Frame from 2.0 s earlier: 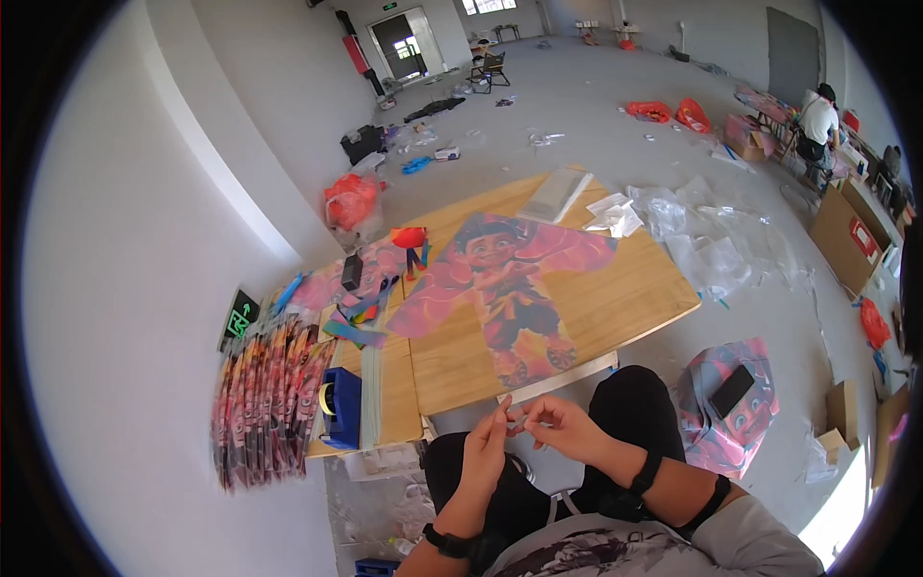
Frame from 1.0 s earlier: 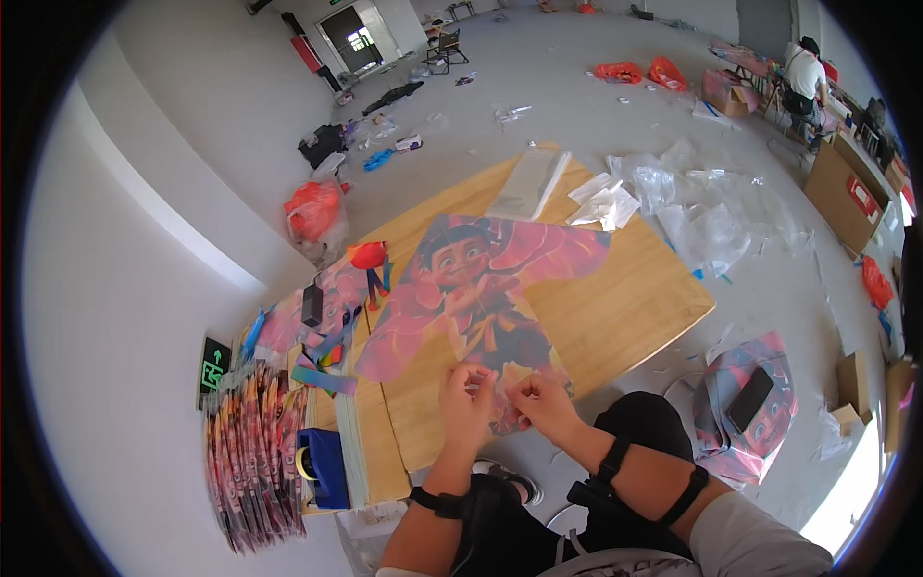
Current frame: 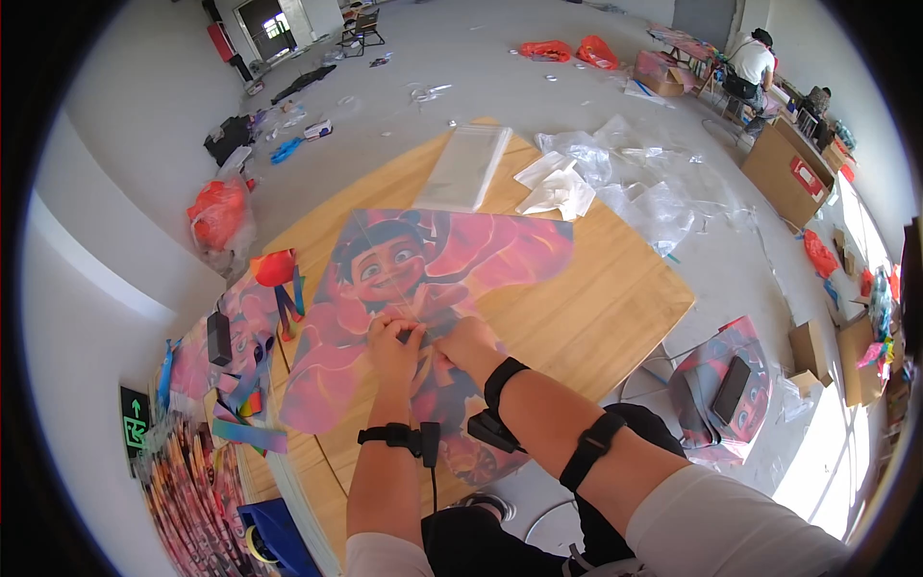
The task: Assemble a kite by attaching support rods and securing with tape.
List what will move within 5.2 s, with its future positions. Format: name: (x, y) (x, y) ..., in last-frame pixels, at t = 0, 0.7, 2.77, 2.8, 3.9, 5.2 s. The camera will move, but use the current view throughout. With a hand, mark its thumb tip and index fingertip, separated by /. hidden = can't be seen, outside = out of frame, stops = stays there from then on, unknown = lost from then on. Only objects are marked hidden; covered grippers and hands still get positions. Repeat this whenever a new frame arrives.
left hand: (422, 328)/(414, 329) (426, 329)/(416, 328) outside/(596, 536) outside/(642, 568) unknown
right hand: (439, 341)/(448, 356) (444, 347)/(459, 351) (568, 528)/(549, 513) (580, 543)/(567, 529) unknown

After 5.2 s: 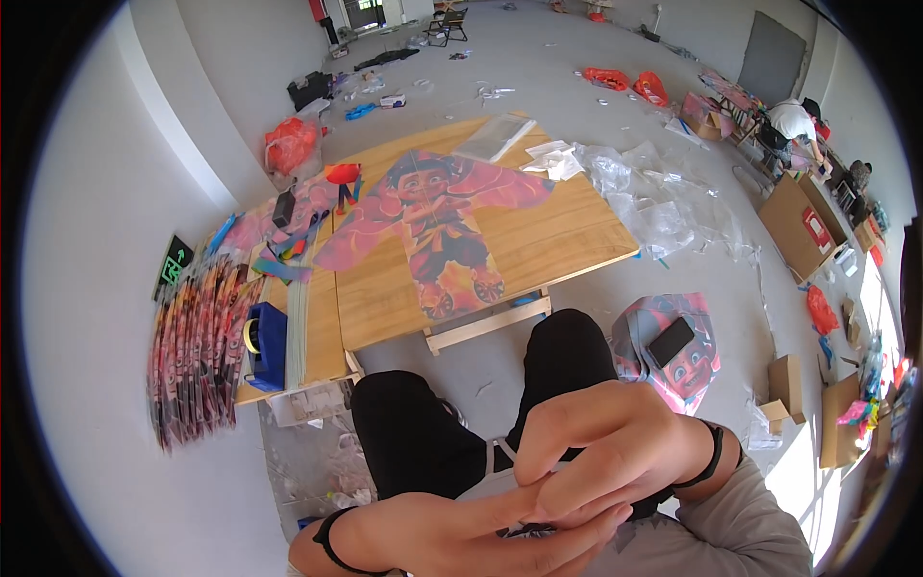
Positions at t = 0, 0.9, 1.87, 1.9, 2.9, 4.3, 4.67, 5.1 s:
left hand: outside/(599, 534) outside/(598, 535) (540, 546)/(605, 537) (540, 547)/(605, 538) outside/(604, 549) (539, 552)/(539, 490) (533, 571)/(527, 497) (511, 562)/(518, 494)
right hand: (538, 504)/(536, 514) (542, 506)/(534, 513) (546, 526)/(545, 513) (546, 526)/(545, 513) (527, 513)/(514, 496) (533, 490)/(535, 469) (521, 494)/(532, 482) (520, 502)/(527, 489)

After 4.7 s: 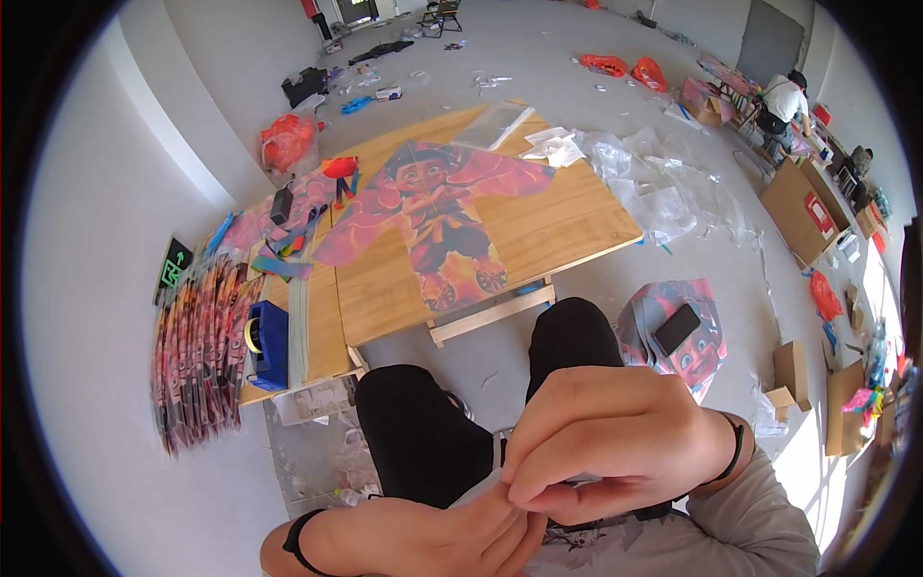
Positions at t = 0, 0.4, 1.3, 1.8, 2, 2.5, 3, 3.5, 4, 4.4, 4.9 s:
pink cartoon-character kite: (436, 212) (436, 212) (436, 212) (436, 212) (436, 212) (436, 212) (436, 212) (436, 212) (436, 212) (447, 100) (424, 63)
left hand: (543, 571)/(536, 496) (520, 562)/(527, 493) outside/(527, 502) outside/(533, 510) outside/(542, 511) outside/(538, 517) outside/(552, 511) (539, 480)/(546, 422) (456, 323)/(456, 298) (452, 310)/(451, 304) (446, 298)/(444, 293)
right hand: (530, 497)/(541, 486) (529, 505)/(537, 493) (531, 498)/(532, 490) (540, 522)/(518, 531) (543, 521)/(521, 529) (540, 521)/(523, 528) (545, 511)/(542, 485) (505, 378)/(492, 381) (547, 320)/(544, 333) (552, 310)/(544, 322) (550, 311)/(542, 319)

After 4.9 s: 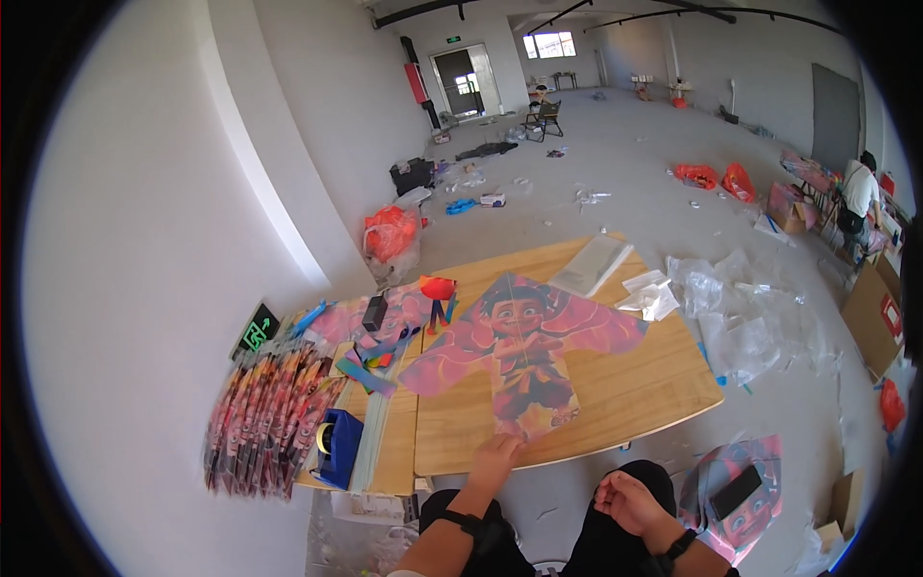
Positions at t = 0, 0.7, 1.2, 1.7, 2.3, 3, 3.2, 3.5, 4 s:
pink cartoon-character kite: (524, 348) (533, 324) (513, 324) (596, 442) (627, 373) (574, 460) (551, 451) (524, 460) (561, 523)
left hand: (522, 447)/(521, 443) (485, 365)/(493, 351) (483, 328)/(481, 323) outside (528, 502)/(516, 441) (465, 433)/(460, 416) (427, 426)/(426, 412) (422, 446)/(415, 448) (537, 526)/(536, 498)
right hand: (617, 478)/(607, 485) (617, 476)/(606, 482) (608, 474)/(588, 479) (648, 416)/(602, 417) (616, 481)/(607, 454) (616, 523)/(604, 486) (635, 469)/(629, 445) (624, 460)/(622, 427) (554, 528)/(541, 504)

